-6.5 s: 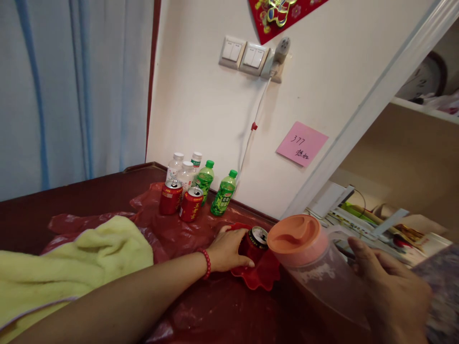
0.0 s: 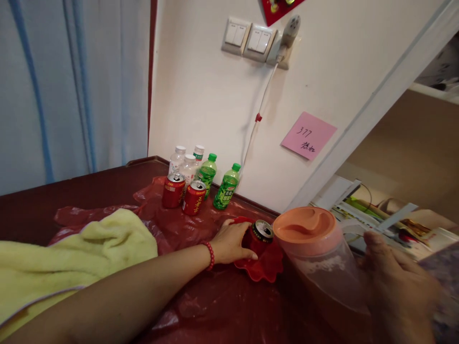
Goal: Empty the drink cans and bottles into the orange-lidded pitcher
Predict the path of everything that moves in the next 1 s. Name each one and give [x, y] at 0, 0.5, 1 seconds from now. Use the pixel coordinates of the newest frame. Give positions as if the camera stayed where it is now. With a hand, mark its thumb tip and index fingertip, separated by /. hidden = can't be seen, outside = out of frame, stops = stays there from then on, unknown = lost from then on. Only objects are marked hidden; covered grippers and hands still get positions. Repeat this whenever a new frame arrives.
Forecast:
left hand: [259, 262]/[257, 230] [258, 257]/[252, 230] [253, 253]/[252, 228]

